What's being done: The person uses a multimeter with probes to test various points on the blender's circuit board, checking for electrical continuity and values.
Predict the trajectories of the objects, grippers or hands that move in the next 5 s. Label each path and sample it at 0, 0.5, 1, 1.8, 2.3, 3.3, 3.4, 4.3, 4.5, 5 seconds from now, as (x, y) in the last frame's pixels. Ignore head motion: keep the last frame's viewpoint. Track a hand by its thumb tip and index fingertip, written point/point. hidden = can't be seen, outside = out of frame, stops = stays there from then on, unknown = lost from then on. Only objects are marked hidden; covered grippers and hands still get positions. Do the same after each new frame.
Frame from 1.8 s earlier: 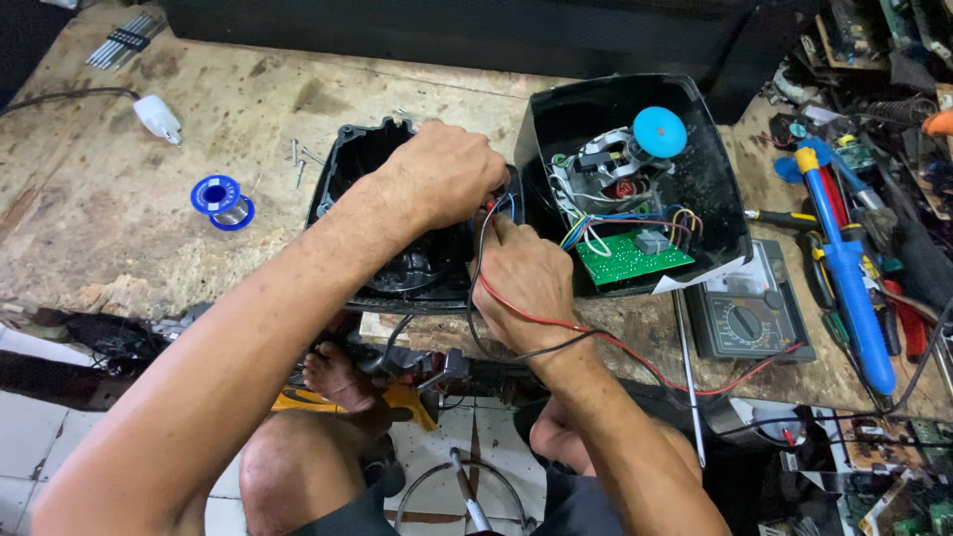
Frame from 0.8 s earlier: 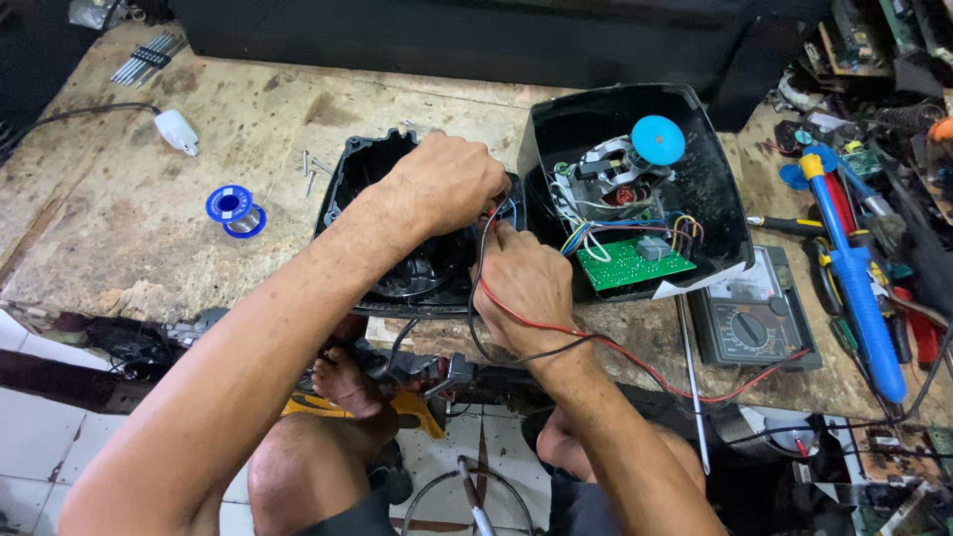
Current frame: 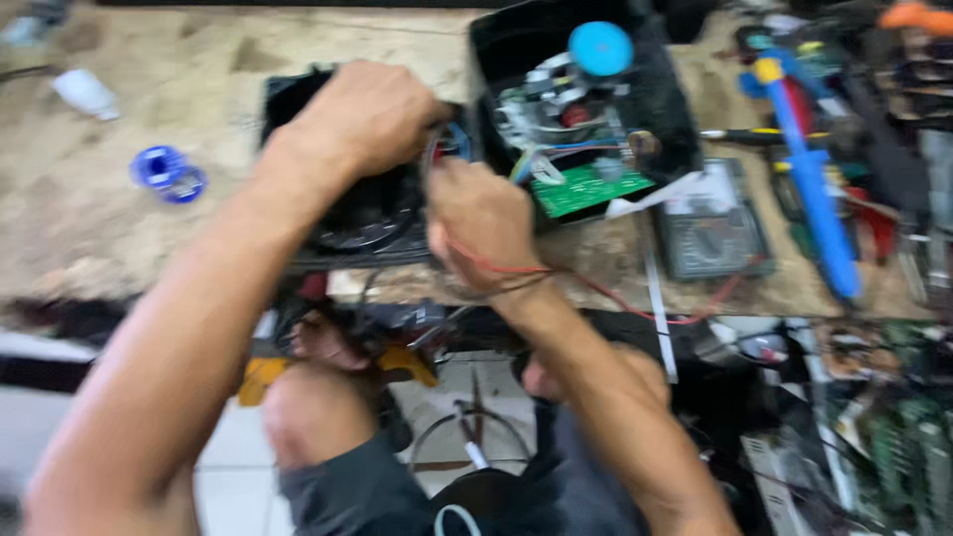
red multimeter probe: (438, 153) (579, 219) (683, 297) hidden hidden hidden hidden hidden hidden hidden
black multimeter probe: (444, 119) (481, 131) (679, 347) hidden hidden hidden hidden hidden hidden hidden
small circuit board with copper coil: hidden (462, 209) (462, 209) (462, 209) (462, 209) (442, 158) (440, 157) (445, 151) (453, 151) (434, 154)
left hand: (420, 133)/(427, 132) (463, 144)/(459, 126) (616, 325)/(615, 310) (535, 311)/(531, 300) (420, 248)/(414, 223) (409, 222)/(407, 178) (408, 222)/(408, 181) (428, 205)/(415, 161) (425, 202)/(415, 163) (412, 189)/(407, 171)
right hand: (442, 202)/(436, 186) (563, 221)/(568, 191) (717, 388)/(694, 363) (737, 452)/(727, 449) unknown

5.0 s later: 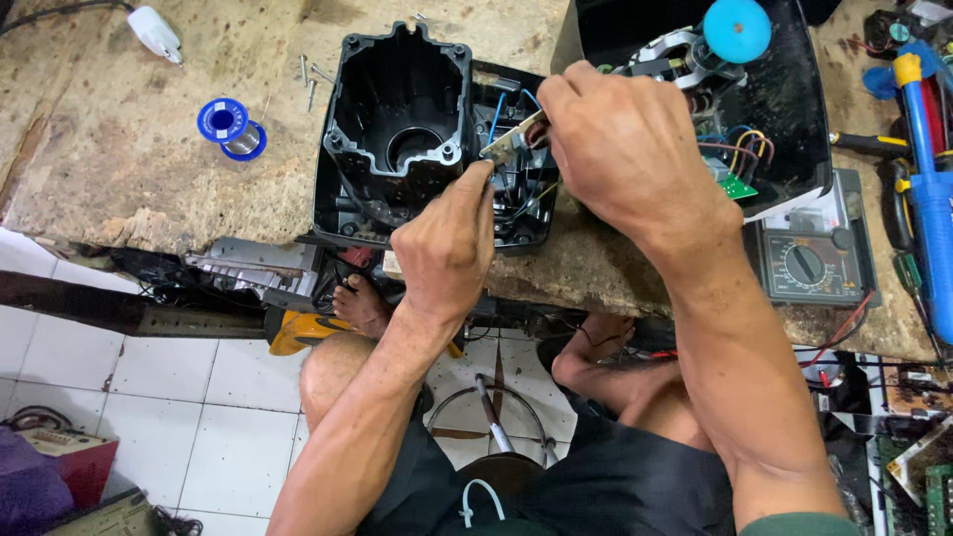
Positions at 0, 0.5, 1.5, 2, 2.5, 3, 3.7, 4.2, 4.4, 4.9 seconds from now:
small circuit board with copper coil: (514, 141) (516, 159) (523, 161) (518, 157) (516, 158) (509, 151) (514, 158) (520, 158) stops
black blender housing with motor and blue disc: (700, 104) (700, 104) (700, 104) (680, 86) (688, 85) stops
left hand: (489, 182)/(487, 162) (487, 185)/(479, 148) (477, 198)/(494, 155) (495, 192)/(488, 158) (491, 193)/(488, 160) (489, 190)/(491, 162) (495, 189)/(492, 153) (497, 193)/(495, 169) (496, 195)/(498, 169) (498, 186)/(498, 168)
right hand: (561, 134)/(566, 111) (566, 128)/(557, 136) (539, 121)/(521, 94) (611, 111)/(612, 102) (555, 132)/(563, 116) (536, 111)/(539, 113) (542, 109)/(542, 103) outside (814, 3)/outside (802, 45)/(759, 35)

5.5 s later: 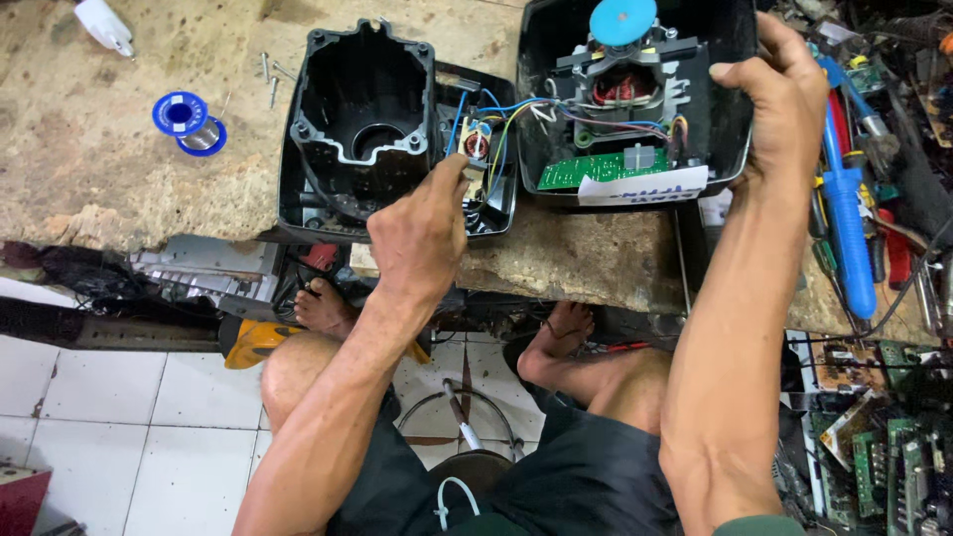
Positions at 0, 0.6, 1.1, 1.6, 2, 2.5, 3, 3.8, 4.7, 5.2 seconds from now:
left hand: (462, 179)/(461, 160) (465, 200)/(468, 184) (486, 183)/(469, 171) (475, 168)/(447, 184) (479, 189)/(462, 183) (487, 181)/(463, 190) (483, 178)/(462, 190) (492, 187)/(488, 183) (499, 252)/(484, 187) (503, 250)/(491, 176)
right hand: (722, 75)/(741, 17) (731, 76)/(743, 17) (733, 78)/(741, 16) (734, 76)/(746, 11) (733, 76)/(744, 14) (737, 69)/(742, 20) (735, 70)/(736, 39) (745, 63)/(760, 12) (778, 33)/outside (724, 57)/outside

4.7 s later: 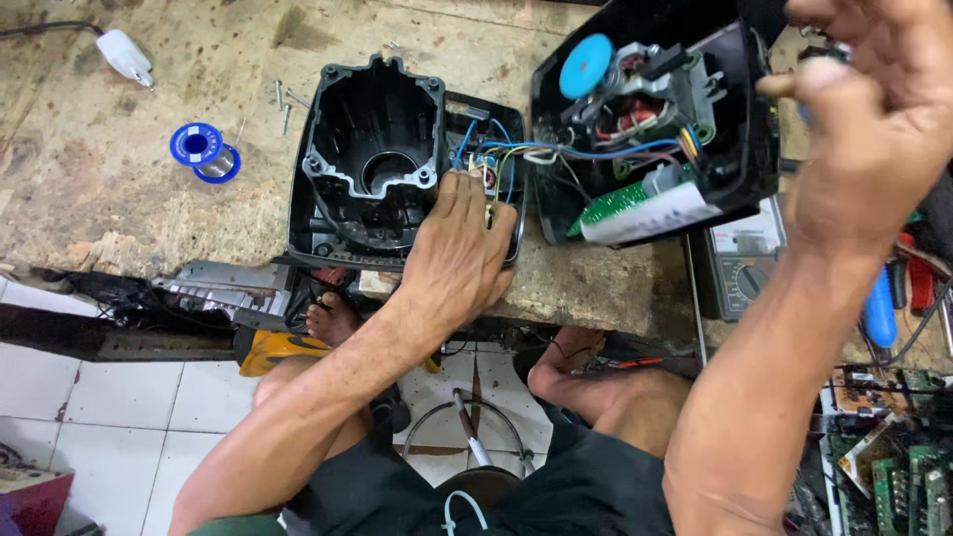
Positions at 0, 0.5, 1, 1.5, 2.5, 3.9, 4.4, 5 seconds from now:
black blender housing with motor and blue disc: (652, 122) (653, 127) (644, 122) (644, 128) (633, 133) stops
left hand: (507, 277)/(492, 215) (511, 276)/(500, 204) (510, 277)/(538, 199) (509, 274)/(535, 202) (511, 279)/(530, 183) (503, 302)/(498, 289) (247, 461)/(241, 443) (344, 482)/(320, 444)
right hand: (789, 75)/(798, 11) (734, 94)/outside (731, 54)/outside (717, 88)/(754, 0) (814, 40)/(801, 5) (668, 229)/(672, 203) (642, 245)/(648, 231) (640, 248)/(646, 237)

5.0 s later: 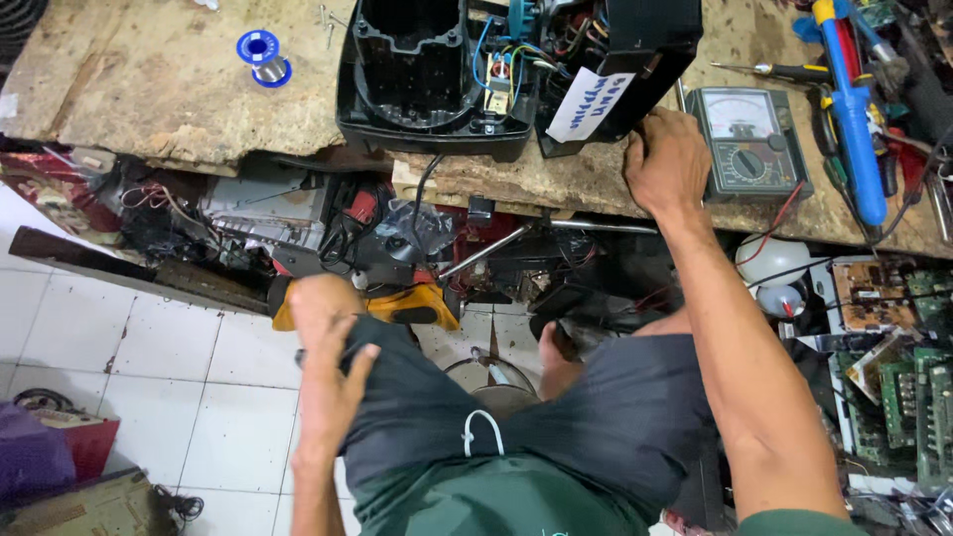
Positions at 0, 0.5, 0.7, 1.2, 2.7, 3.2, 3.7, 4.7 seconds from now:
long screwdriver with red handle: (681, 97) hidden hidden hidden outside hidden hidden outside
small metal screw: hidden hidden hidden hidden hidden hidden outside (518, 22)
left hand: (372, 349)/(351, 317) (299, 226)/(306, 217) (177, 49)/(202, 57) outside outside outside outside (508, 15)/(510, 27)
right hand: (635, 139)/(641, 131) (657, 156)/(672, 151) (663, 190)/(685, 196) (640, 184)/(659, 188) outside unknown

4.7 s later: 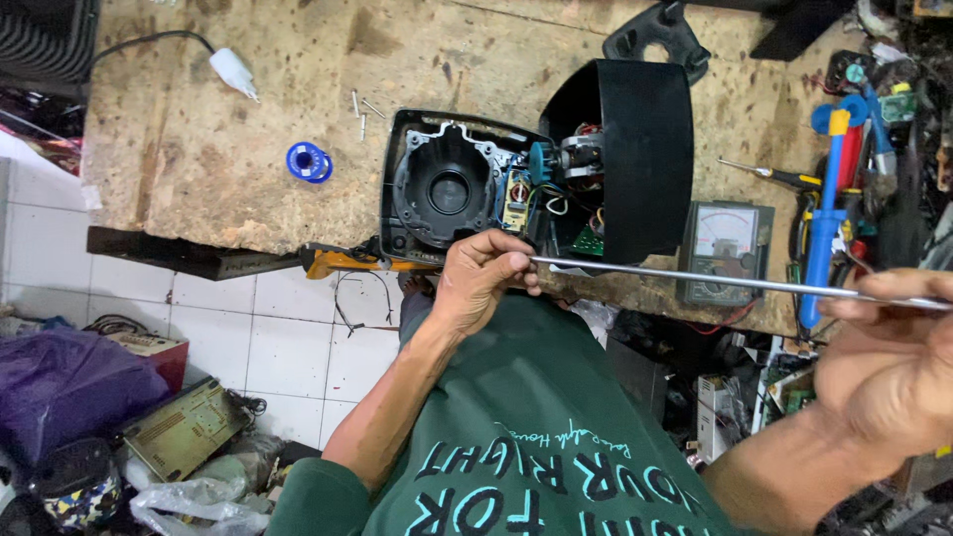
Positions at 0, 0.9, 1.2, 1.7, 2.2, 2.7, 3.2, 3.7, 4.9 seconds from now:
long screwdriver with red handle: (834, 293) (783, 213) (727, 190) (679, 172) (666, 170) (657, 164) (646, 136) (655, 123) (646, 117)
small metal screw: (532, 258) (524, 174) (519, 171) (508, 167) (504, 166) (500, 160) (499, 160) (504, 159) (495, 176)
left hand: (525, 256)/(526, 255) (550, 250)/(525, 195) stops
right hand: outside/(916, 282) (731, 200)/(723, 191) (665, 184)/(656, 178) (616, 168)/(608, 162) (606, 165)/(600, 159) (598, 160)/(594, 154) (581, 137)/(586, 144) (589, 134)/(594, 122) (573, 123)/(594, 122)

